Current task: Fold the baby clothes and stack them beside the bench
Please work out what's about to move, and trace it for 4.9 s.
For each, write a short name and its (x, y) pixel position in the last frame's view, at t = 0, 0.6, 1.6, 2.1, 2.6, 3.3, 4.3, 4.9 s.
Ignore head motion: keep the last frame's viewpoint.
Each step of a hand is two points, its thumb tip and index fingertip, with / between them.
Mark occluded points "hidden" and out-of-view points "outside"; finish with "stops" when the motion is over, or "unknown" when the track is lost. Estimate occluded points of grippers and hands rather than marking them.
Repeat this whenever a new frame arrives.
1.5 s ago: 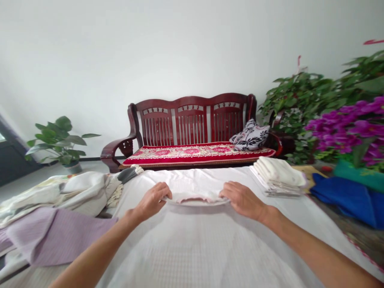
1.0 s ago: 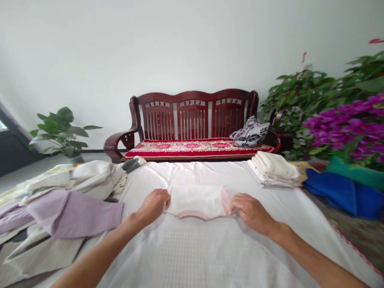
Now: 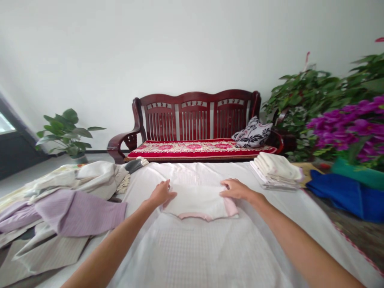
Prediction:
white baby garment with pink trim: (199, 202) (200, 171) (199, 199) (198, 200) (197, 200) (202, 200) (198, 201) (198, 200)
left hand: (174, 194)/(171, 184) (172, 175)/(173, 169) (189, 198)/(188, 186) (164, 192)/(163, 188) (175, 194)/(167, 198) (182, 191)/(179, 190) (160, 202)/(170, 204) (211, 214)/(215, 213)
right hand: (221, 194)/(220, 185) (230, 173)/(229, 170) (206, 198)/(205, 186) (222, 191)/(219, 183) (222, 195)/(217, 184) unknown

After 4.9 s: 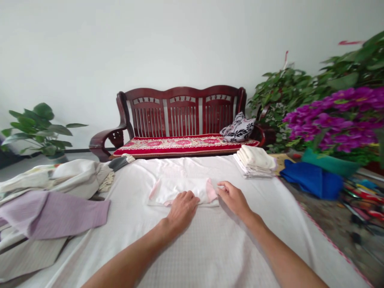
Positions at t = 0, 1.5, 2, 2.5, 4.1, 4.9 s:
left hand: (195, 204)/(199, 204) (214, 216)/(217, 203) (155, 198)/(158, 195) (164, 203)/(170, 202) (148, 204)/(158, 201) unknown
right hand: (218, 189)/(217, 186) (212, 176)/(213, 180) (192, 205)/(185, 204) (199, 197)/(189, 198) (218, 203)/(204, 199) (208, 175)/(202, 175)

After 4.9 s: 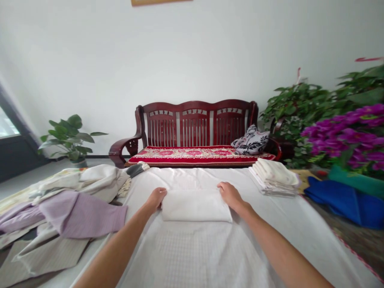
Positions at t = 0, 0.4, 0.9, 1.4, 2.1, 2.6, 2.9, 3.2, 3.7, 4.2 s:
white baby garment with pink trim: (196, 205) (192, 205) (197, 203) (202, 202) (208, 202) (212, 200) (213, 202) (214, 203) (211, 202) (210, 204)
right hand: (223, 188)/(216, 187) (193, 205)/(194, 192) (192, 205)/(192, 193) (202, 196)/(195, 193) (210, 203)/(207, 196) (217, 203)/(214, 194) (221, 206)/(217, 195) (225, 208)/(220, 199) (223, 198)/(220, 196) (224, 199)/(220, 196)

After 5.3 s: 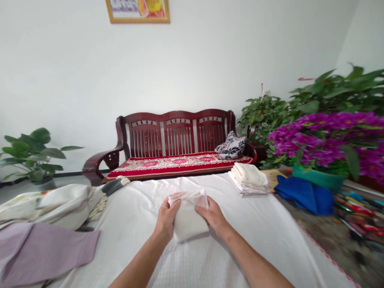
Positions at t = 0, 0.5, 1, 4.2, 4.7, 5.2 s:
white baby garment with pink trim: (190, 215) (240, 171) (259, 159) (246, 170) stops
left hand: (182, 199)/(179, 194) (178, 213)/(179, 209) (179, 218)/(184, 217) (179, 220)/(184, 219) stops
right hand: (196, 206)/(197, 197) (245, 164)/(246, 159) (264, 156)/(265, 153) (237, 171)/(233, 166) (237, 167)/(235, 165) (242, 156)/(239, 158)

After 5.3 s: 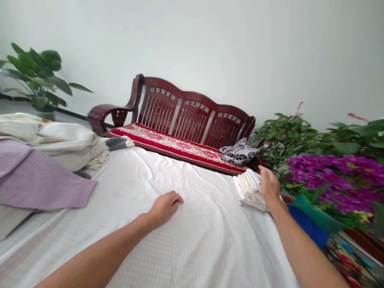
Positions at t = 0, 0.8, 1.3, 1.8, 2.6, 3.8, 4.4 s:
cream and light blue baby top: (21, 123) (21, 123) (21, 123) (21, 123) outside (159, 193) (174, 202)
left hand: (177, 203)/(182, 204) (177, 203)/(183, 204) (138, 190)/(147, 184) (70, 155)/(75, 148) (26, 94)/(21, 93) (131, 175)/(132, 171) (140, 197)/(144, 184)
right hand: (263, 169)/(257, 166) (192, 209)/(186, 204) (191, 210)/(187, 203) (191, 209)/(187, 202) (192, 209)/(187, 203) (182, 191)/(182, 181) (204, 209)/(200, 203)

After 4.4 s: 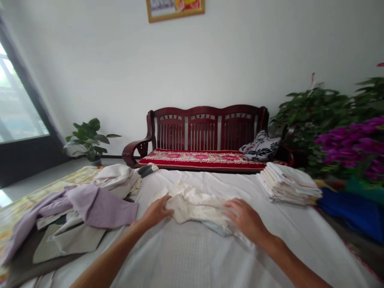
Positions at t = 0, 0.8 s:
left hand: (171, 210)/(172, 198) (197, 217)/(202, 213)
right hand: (228, 210)/(223, 207) (208, 219)/(203, 213)

